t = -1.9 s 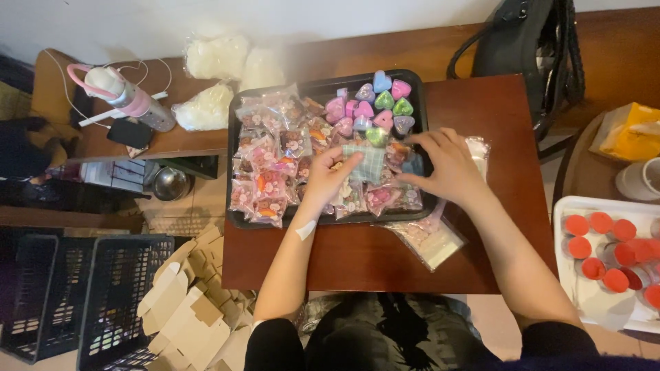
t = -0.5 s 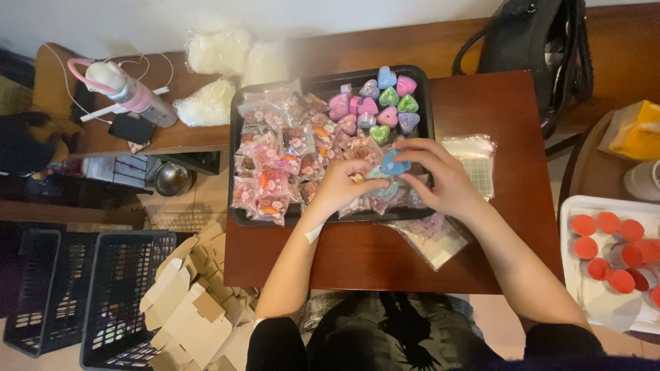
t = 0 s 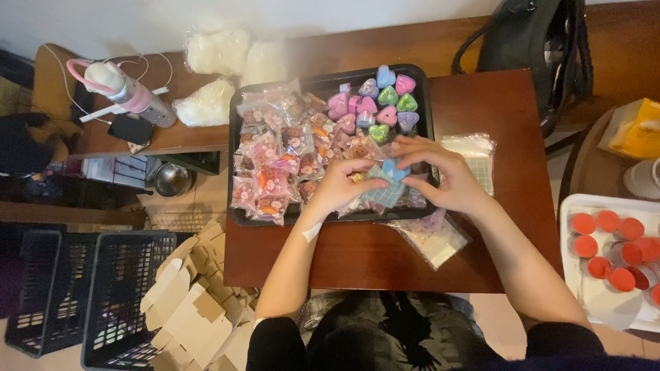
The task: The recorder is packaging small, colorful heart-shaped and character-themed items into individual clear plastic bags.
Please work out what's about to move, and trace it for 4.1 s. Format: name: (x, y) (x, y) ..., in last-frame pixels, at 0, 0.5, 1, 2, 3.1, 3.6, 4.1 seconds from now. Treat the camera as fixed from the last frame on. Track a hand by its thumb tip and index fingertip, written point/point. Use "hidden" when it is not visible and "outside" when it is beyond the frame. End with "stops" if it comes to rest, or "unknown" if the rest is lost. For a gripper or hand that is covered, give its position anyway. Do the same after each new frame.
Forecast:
green grid-patterned plastic bag: (385, 190) (380, 178) (388, 172) (396, 170) (391, 174) (388, 179) (383, 170)
blue heart-shaped item: (393, 169) (380, 177) (387, 172) (396, 171) (391, 174) (387, 179) (383, 171)
left hand: (383, 187)/(382, 170) (380, 171)/(381, 148) (375, 163)/(380, 153) (382, 175)/(382, 155) (373, 165)/(378, 159) (371, 166)/(375, 165) (372, 166)/(372, 138)
right hand: (403, 185)/(400, 169) (396, 184)/(392, 165) (401, 172)/(400, 161) (411, 158)/(412, 152) (409, 160)/(405, 157) (407, 173)/(403, 176) (402, 170)/(397, 155)

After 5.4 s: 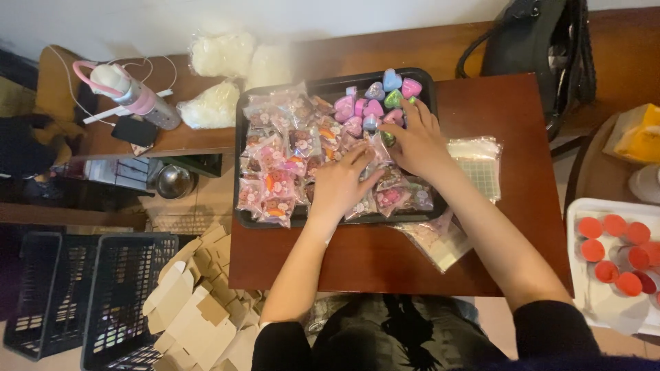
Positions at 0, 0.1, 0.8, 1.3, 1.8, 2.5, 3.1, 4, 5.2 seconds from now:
green and lavender heart-shaped item: (388, 137) (387, 137) (382, 133) (366, 143) (377, 148) (355, 157) (363, 154) (359, 157) (364, 153)
cream wiping cloth: hidden hidden (354, 165) (356, 144) (369, 149) (344, 137) (350, 144) (352, 152) (352, 140)
left hand: (381, 171)/(371, 155) (380, 174)/(371, 157) (345, 167)/(342, 137) (347, 155)/(351, 128) (349, 150)/(361, 139) (338, 146)/(349, 138) (347, 149)/(354, 129) (337, 148)/(356, 140) (356, 154)/(348, 128)
right hand: (394, 150)/(381, 129) (396, 156)/(385, 130) (385, 150)/(380, 127) (369, 157)/(370, 134) (372, 164)/(364, 141) (355, 172)/(347, 143) (359, 173)/(350, 141) (356, 174)/(348, 144) (360, 168)/(364, 137)

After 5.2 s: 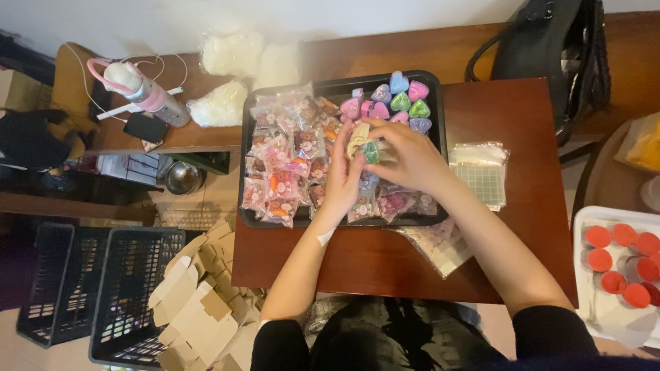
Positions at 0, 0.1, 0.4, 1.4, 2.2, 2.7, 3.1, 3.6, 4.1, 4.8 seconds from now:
green and lavender heart-shaped item: (370, 153) (370, 152) (372, 150) (426, 182) (420, 171) (420, 171) (420, 171) (422, 173) (423, 176) (427, 164)
blue grid-patterned plastic bag: (481, 180) (481, 180) (481, 180) (481, 180) (475, 161) (511, 134) (531, 129) (456, 146) (392, 162) (388, 169)
cream wiping cloth: (359, 139) (360, 147) (360, 152) (373, 154) hidden hidden hidden (427, 199) (369, 199) (365, 202)
left hand: (362, 154)/(355, 127) (365, 156)/(356, 127) (377, 161)/(365, 131) (373, 167)/(390, 155) (431, 210)/(440, 195) (456, 191)/(453, 192) (456, 196)/(457, 196) (444, 163)/(448, 155) (380, 165)/(380, 160) (378, 165)/(379, 156)
right hand: (367, 168)/(372, 137) (369, 170)/(371, 138) (373, 169)/(367, 135) (422, 200)/(419, 167) (478, 176)/(476, 170) (537, 115)/(537, 104) (562, 107)/(571, 106) (465, 148)/(470, 143) (409, 179)/(431, 138) (421, 175)/(437, 146)

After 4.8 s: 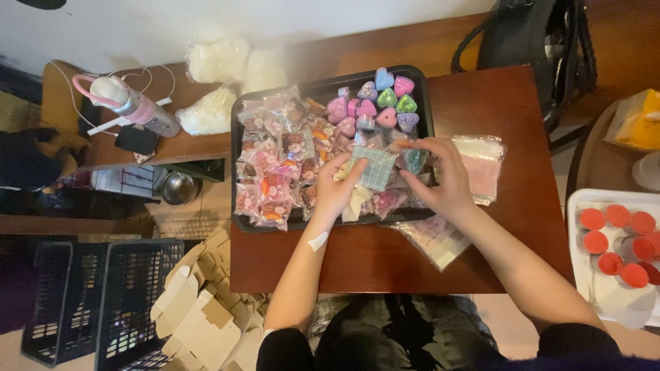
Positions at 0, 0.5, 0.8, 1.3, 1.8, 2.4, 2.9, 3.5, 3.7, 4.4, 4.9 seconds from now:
green and lavender heart-shaped item: (414, 160) (419, 164) (404, 160) (403, 165) (402, 168) (406, 165) (407, 173) (434, 163) (429, 151) (410, 171) (449, 187)
blue grid-patterned plastic bag: (373, 167) (384, 181) (381, 174) (382, 179) (381, 180) (385, 182) (385, 187) (382, 180) (386, 182) (383, 186) (386, 181)
cream wiping cloth: (355, 201) (362, 208) (362, 207) (361, 211) (359, 210) (359, 213) (359, 215) (361, 212) (361, 212) (360, 214) (367, 212)
left hand: (365, 163)/(365, 154) (380, 172)/(374, 168) (375, 172)/(377, 162) (383, 181)/(381, 175) (380, 178)/(380, 172) (379, 181)/(380, 175) (383, 188)/(381, 183) (383, 182)/(382, 166) (380, 181)/(379, 171) (386, 186)/(385, 179) (388, 182)/(382, 173)
right hand: (407, 171)/(420, 141) (411, 178)/(424, 146) (405, 177)/(412, 147) (408, 181)/(411, 152) (411, 180)/(411, 153) (413, 178)/(416, 150) (416, 181)/(411, 156) (434, 181)/(436, 151) (434, 161)/(439, 138) (426, 169)/(408, 154) (460, 177)/(448, 169)

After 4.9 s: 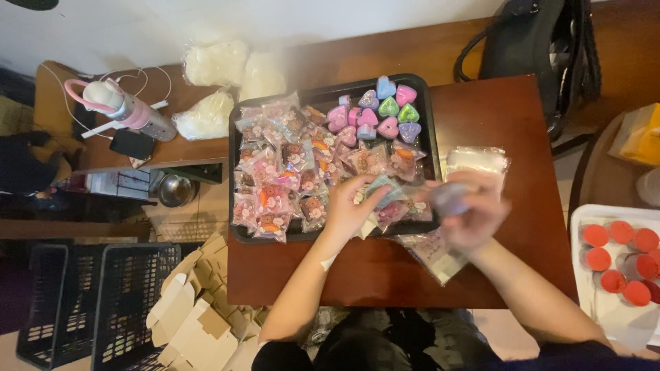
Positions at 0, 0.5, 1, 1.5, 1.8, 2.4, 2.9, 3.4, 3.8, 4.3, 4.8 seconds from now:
green and lavender heart-shaped item: (450, 198) (415, 173) (403, 178) (400, 182) (399, 184) (397, 181) (391, 185) (384, 189) (392, 189) stops
cream wiping cloth: (366, 222) (367, 221) (363, 216) (367, 216) (369, 215) (362, 193) (359, 196) (364, 201) (364, 197) (364, 210) (366, 210)
left hand: (387, 191)/(382, 181) (388, 192)/(381, 182) (382, 190)/(377, 180) (386, 194)/(382, 175) (389, 196)/(383, 174) (390, 197)/(384, 177) (389, 196)/(386, 172) stops
right hand: (461, 189)/(449, 181) (420, 184)/(425, 161) (410, 189)/(406, 168) (401, 197)/(401, 177) (407, 195)/(403, 179) (401, 197)/(407, 171) (398, 198)/(397, 175) (401, 194)/(389, 181) (401, 191)/(403, 176) (409, 185)/(409, 172) (414, 177)/(413, 174)

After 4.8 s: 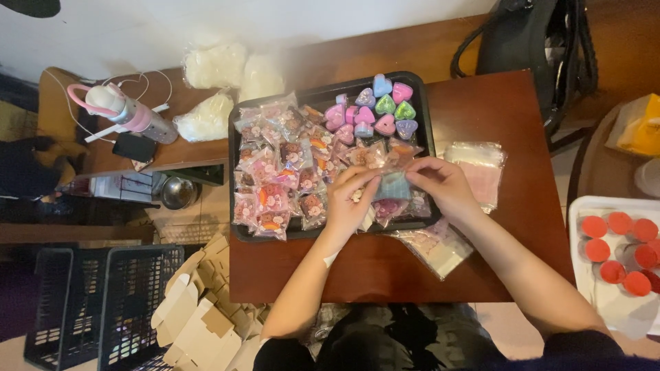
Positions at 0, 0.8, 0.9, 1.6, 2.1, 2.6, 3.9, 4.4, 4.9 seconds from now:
blue grid-patterned plastic bag: (392, 185) (390, 196) (389, 196) (390, 189) (354, 189) (354, 189) hidden hidden hidden
cream wiping cloth: (363, 211) (359, 216) (357, 215) (356, 204) (315, 191) (329, 204) (375, 200) (385, 203) (385, 169)
purple glitter heart-shaped item: (405, 129) (405, 129) (405, 129) (405, 129) (405, 129) (405, 129) (376, 185) (385, 171) (391, 177)
left hand: (377, 181)/(381, 171) (372, 185)/(380, 177) (371, 185)/(378, 181) (376, 187)/(371, 154) (335, 178)/(333, 164) (346, 179)/(345, 170) (364, 182)/(379, 151) (383, 185)/(382, 160) (382, 186)/(391, 157)
right hand: (410, 178)/(408, 175) (406, 185)/(402, 170) (407, 183)/(400, 178) (408, 180)/(409, 170) (411, 167)/(415, 155) (455, 148)/(457, 142) (377, 201)/(382, 170) (387, 185)/(398, 154) (395, 171)/(389, 157)

